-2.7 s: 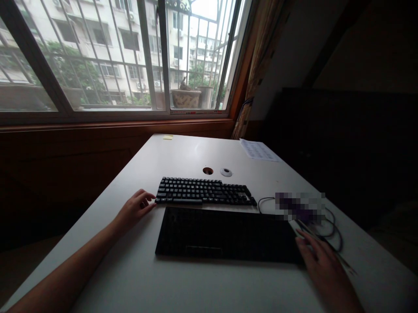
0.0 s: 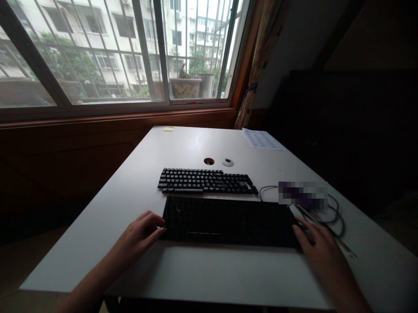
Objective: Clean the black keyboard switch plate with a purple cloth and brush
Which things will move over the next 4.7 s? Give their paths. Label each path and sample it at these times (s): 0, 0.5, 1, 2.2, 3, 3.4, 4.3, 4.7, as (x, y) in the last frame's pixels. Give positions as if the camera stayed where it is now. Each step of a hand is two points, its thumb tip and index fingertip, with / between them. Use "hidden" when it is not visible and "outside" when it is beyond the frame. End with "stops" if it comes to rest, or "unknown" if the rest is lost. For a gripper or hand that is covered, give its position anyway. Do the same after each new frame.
left hand: (163, 230)/(163, 229) (165, 228)/(162, 226) (165, 228)/(159, 226) (163, 230)/(163, 224) (166, 236)/(165, 230) (166, 235)/(164, 232) (165, 230)/(165, 224) (161, 201)/(162, 199)

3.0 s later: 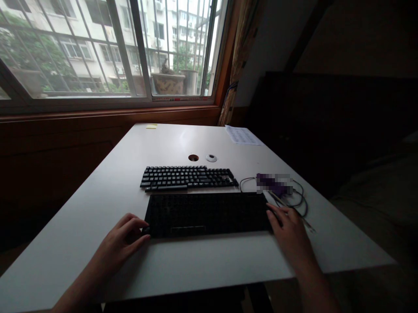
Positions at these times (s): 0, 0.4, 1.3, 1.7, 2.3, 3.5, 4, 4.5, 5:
small black keycap: (148, 189) (148, 189) (148, 189) (148, 189) (148, 190) (148, 194) (151, 199) (155, 228) (155, 229)
left hand: (149, 235)/(148, 229) (149, 234)/(147, 231) (147, 229)/(148, 223) (144, 200)/(144, 198) (147, 193)/(149, 191) (148, 197)/(148, 195) (151, 203)/(152, 201) (154, 231)/(158, 230) (154, 232)/(158, 232)

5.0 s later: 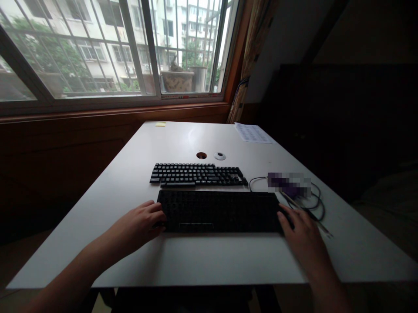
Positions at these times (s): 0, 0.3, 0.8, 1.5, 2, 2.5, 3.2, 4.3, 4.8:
left hand: (163, 226)/(166, 226) (163, 227)/(167, 227) (162, 224)/(164, 229) (157, 235)/(168, 230) (159, 238)/(167, 227) (159, 230)/(168, 220) (158, 227)/(170, 216) (156, 227)/(167, 213) (158, 227)/(165, 213)

